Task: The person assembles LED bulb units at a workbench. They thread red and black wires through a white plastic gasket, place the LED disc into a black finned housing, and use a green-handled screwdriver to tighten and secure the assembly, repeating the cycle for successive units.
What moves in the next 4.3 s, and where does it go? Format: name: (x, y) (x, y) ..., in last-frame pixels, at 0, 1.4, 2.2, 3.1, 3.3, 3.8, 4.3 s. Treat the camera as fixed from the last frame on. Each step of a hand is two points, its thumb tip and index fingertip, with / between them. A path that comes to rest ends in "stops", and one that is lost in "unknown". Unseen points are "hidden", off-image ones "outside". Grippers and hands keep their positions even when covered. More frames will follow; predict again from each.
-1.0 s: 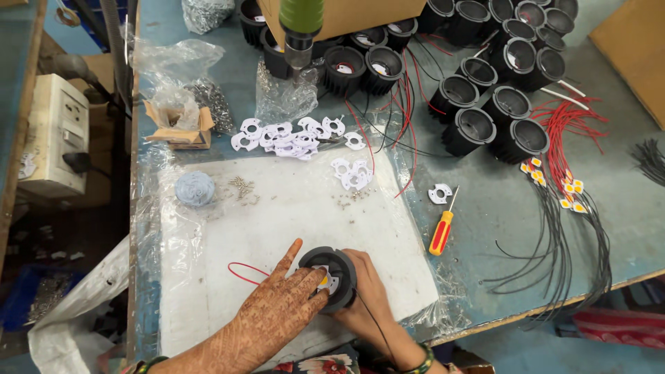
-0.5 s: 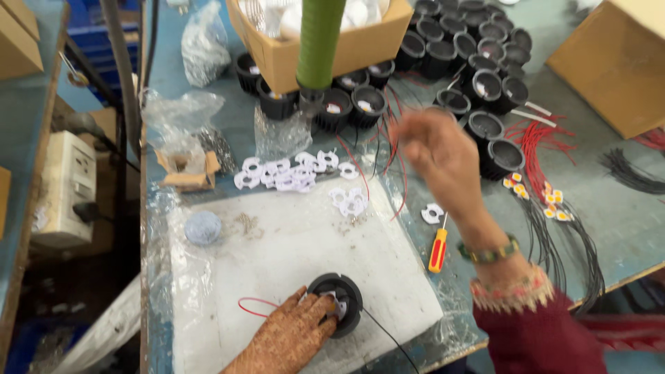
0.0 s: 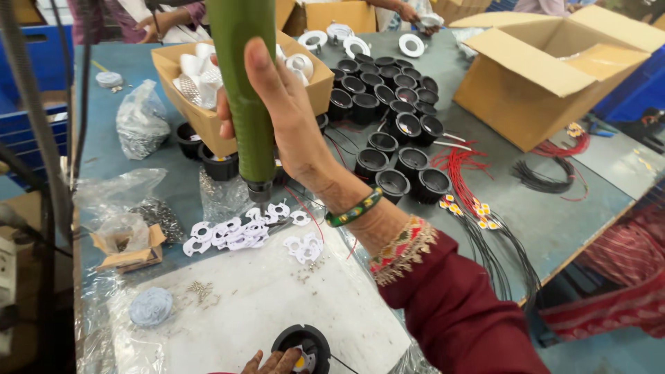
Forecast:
green electric screwdriver: (247, 88) (356, 227) (391, 224) (389, 221) (378, 218) (393, 212) (459, 230)
black finned LED housing with wires: (301, 351) (290, 362) (297, 359) (317, 368) (317, 366) (317, 362) (315, 353)
left hand: (301, 369)/(304, 358) outside outside/(299, 371) outside outside outside outside
right hand: (271, 54)/(217, 65) (371, 248)/(326, 230) (402, 250)/(352, 233) (388, 246)/(348, 223) (378, 241)/(341, 221) (396, 234)/(354, 218) (482, 260)/(391, 256)

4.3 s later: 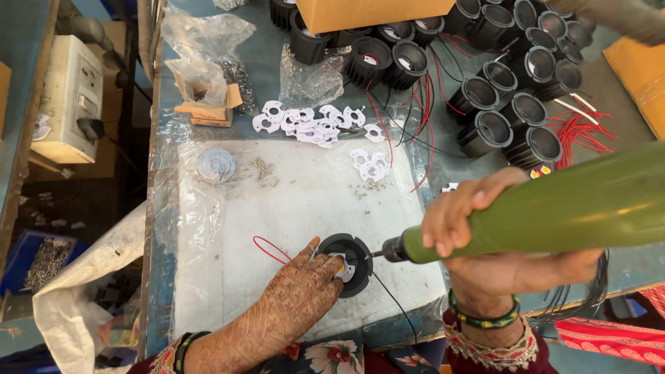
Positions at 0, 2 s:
green electric screwdriver: (556, 211) (477, 197)
black finned LED housing with wires: (344, 265) (337, 249)
right hand: (606, 257)/(479, 210) (499, 241)/(409, 197)

